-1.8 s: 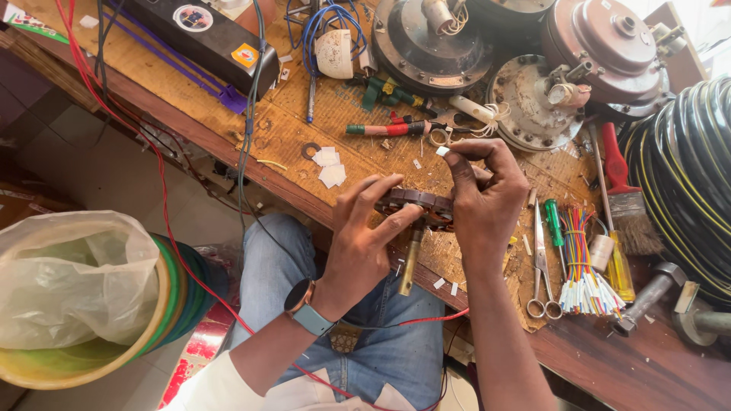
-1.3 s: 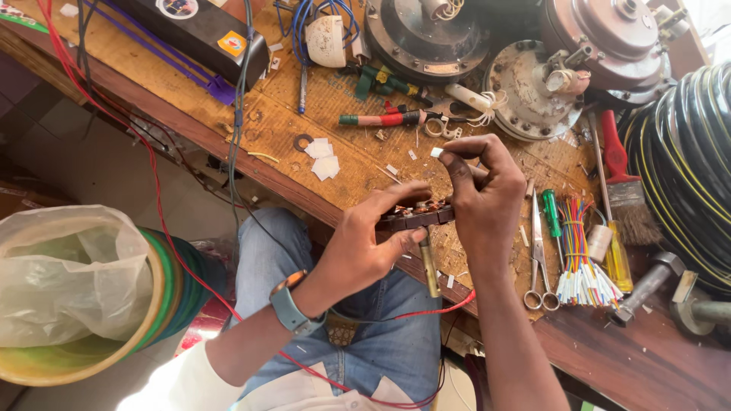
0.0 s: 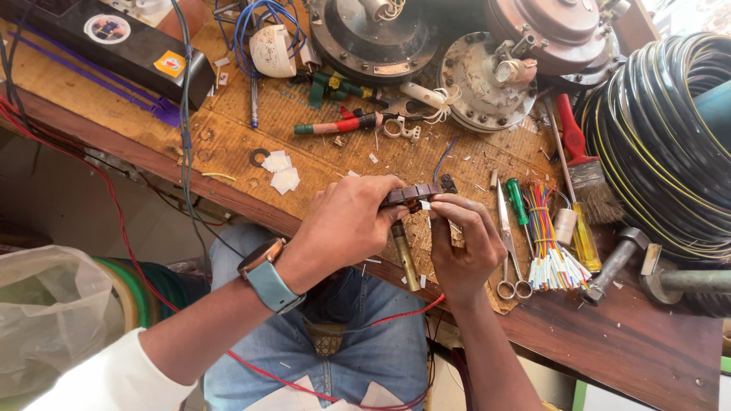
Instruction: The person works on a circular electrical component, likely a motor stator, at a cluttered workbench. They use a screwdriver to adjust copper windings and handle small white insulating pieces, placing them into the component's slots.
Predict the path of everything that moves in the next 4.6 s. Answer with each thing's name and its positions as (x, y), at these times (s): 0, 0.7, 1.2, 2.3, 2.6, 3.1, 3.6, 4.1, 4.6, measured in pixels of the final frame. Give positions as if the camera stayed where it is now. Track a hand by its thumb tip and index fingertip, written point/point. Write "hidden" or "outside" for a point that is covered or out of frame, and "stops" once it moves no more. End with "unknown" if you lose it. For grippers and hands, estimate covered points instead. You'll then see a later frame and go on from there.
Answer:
round motor stator with copper windings and shaft: (409, 198) (418, 195) (420, 192) (420, 191) (419, 183) (409, 193) (410, 197) (411, 228) (409, 226)
left hand: (404, 212)/(404, 195) (409, 210)/(399, 199) (411, 211)/(398, 199) (405, 209)/(398, 199) (404, 201)/(396, 189) (397, 212)/(390, 197) (397, 218)/(395, 199) (394, 233)/(410, 213) (407, 257)/(398, 210)
right hand: (433, 204)/(439, 203) (441, 205)/(442, 198) (438, 202)/(437, 195) (430, 208)/(429, 195) (430, 201)/(419, 189) (427, 212)/(412, 201) (424, 217)/(414, 208) (416, 237)/(430, 203) (410, 238)/(434, 205)

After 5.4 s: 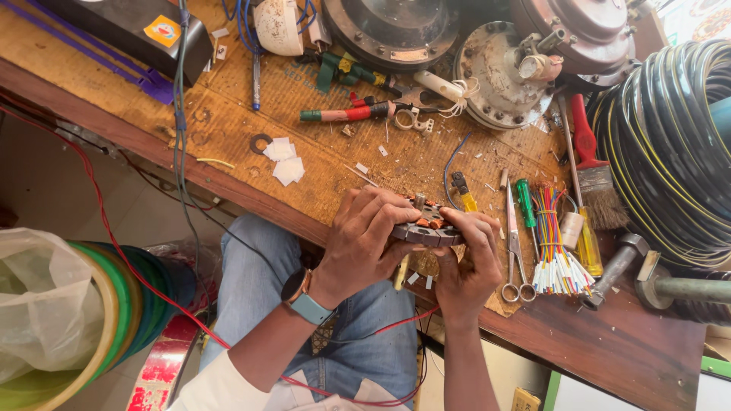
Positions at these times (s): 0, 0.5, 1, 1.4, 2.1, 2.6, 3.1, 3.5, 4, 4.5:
left hand: (426, 246)/(414, 212) (426, 252)/(418, 211) (425, 243)/(409, 204) (419, 237)/(406, 207) (427, 235)/(411, 209) (426, 252)/(414, 216) (422, 243)/(423, 212) (426, 241)/(443, 214) (407, 242)/(448, 217) (411, 238)/(445, 215)
right hand: (426, 241)/(450, 213) (433, 233)/(446, 223) (427, 233)/(443, 220) (426, 234)/(442, 224) (435, 231)/(447, 224) (427, 240)/(451, 216) (447, 263)/(453, 245) (460, 273)/(453, 239) (457, 272)/(450, 248) (466, 277)/(453, 244)

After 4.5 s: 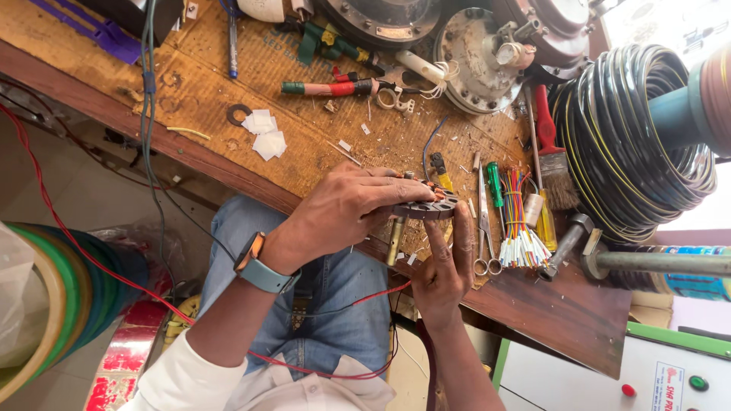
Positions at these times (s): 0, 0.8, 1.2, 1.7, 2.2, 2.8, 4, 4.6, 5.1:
green-handled screwdriver: (497, 196) (497, 196) (497, 196) (497, 196) (497, 196) (559, 255) (485, 231) (521, 282) (494, 263)
left hand: (396, 213)/(431, 190) (398, 216)/(436, 190) (414, 223)/(422, 177) (410, 224)/(429, 179) (411, 224)/(425, 187) (419, 221)/(420, 193) (431, 216)/(426, 189) (422, 224)/(436, 190) (425, 222)/(451, 193)
right hand: (441, 252)/(432, 220) (459, 249)/(464, 218) (505, 205)/(493, 177) (532, 185)/(525, 167) (495, 186)/(510, 152) (562, 249)/(628, 230) (469, 224)/(504, 210) (519, 276)/(546, 267) (490, 260)/(515, 254)

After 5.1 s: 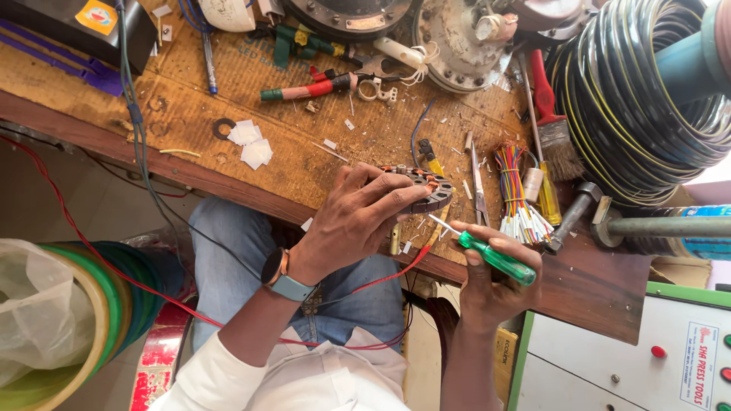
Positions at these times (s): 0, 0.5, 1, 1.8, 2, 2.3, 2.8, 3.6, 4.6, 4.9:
round motor stator with copper windings and shaft: (413, 192) (415, 192) (419, 195) (427, 200) (432, 202) (438, 204) (440, 204) (436, 202) (402, 200) (397, 205)
green-handled screwdriver: (482, 248) (473, 229) (465, 244) (488, 236) (490, 243) (502, 248) (506, 262) (486, 259) (501, 257) (506, 265)
left hand: (408, 216)/(428, 187) (407, 213)/(421, 185) (406, 211)/(417, 190) (412, 204)/(456, 172) (427, 206)/(457, 160) (431, 214)/(443, 190) (429, 217)/(447, 195) (438, 214)/(439, 192) (393, 225)/(395, 195) (383, 223)/(395, 200)
right hand: (473, 248)/(498, 239) (462, 232)/(484, 217) (448, 236)/(466, 231) (477, 227)/(492, 214) (485, 235)/(498, 226) (493, 243)/(509, 235) (499, 258)/(518, 249) (474, 248)/(491, 241) (493, 253)/(509, 236) (494, 260)/(511, 248)

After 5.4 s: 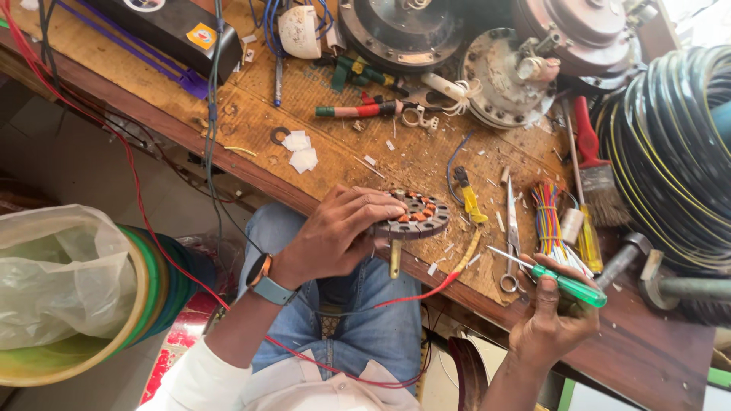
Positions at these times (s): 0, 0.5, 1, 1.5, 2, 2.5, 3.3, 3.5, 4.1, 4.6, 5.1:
round motor stator with copper windings and shaft: (408, 216) (408, 208) (417, 208) (416, 208) (416, 209) (405, 212) (399, 215) (400, 214) (397, 214) (390, 218) (384, 220)
green-handled screwdriver: (549, 277) (562, 272) (507, 267) (492, 261) (472, 246) (499, 245) (484, 231) (476, 250) (470, 237) (516, 275) (471, 250)
left hand: (384, 244)/(397, 212) (395, 235)/(403, 207) (424, 245)/(420, 206) (421, 239)/(435, 212) (418, 236)/(431, 210) (404, 240)/(415, 214) (397, 246)/(403, 219) (397, 247)/(405, 217) (390, 246)/(401, 213) (385, 251)/(404, 221) (379, 251)/(392, 222)
right hand: (546, 274)/(559, 265) (559, 272)/(569, 267) (495, 262)/(520, 252) (477, 255)/(498, 242) (456, 242)/(478, 224) (484, 242)/(503, 226) (470, 231)/(487, 209) (462, 248)/(479, 227) (454, 235)/(476, 211) (506, 277)/(522, 259) (466, 251)/(478, 237)

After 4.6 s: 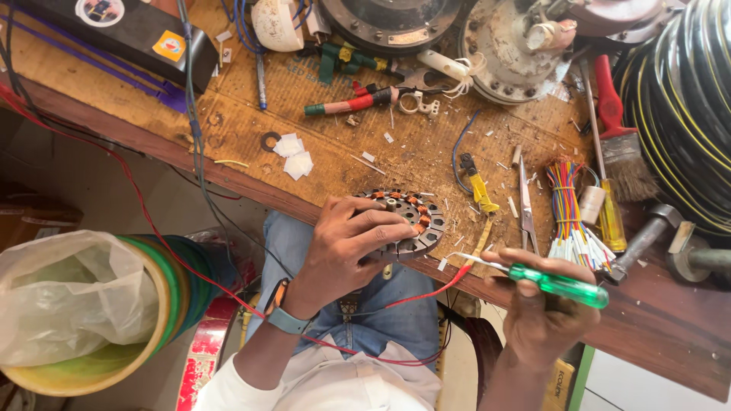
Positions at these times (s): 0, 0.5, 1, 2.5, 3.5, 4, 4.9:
round motor stator with copper windings and shaft: (397, 225) (391, 226) (389, 226) (386, 224) (372, 231) stops
green-handled screwdriver: (535, 277) (485, 251) (483, 254) (470, 230) (461, 241) (457, 253) (451, 233)
left hand: (395, 257)/(411, 230) (389, 257)/(400, 230) (392, 260)/(393, 217) (380, 260)/(396, 228) (364, 272)/(375, 243) (365, 271)/(375, 240) (367, 268)/(374, 233)
right hand: (523, 280)/(541, 259) (479, 253)/(492, 236) (476, 255)/(488, 238) (460, 233)/(471, 207) (454, 241)/(461, 219) (443, 254)/(445, 235) (441, 241)/(444, 215)

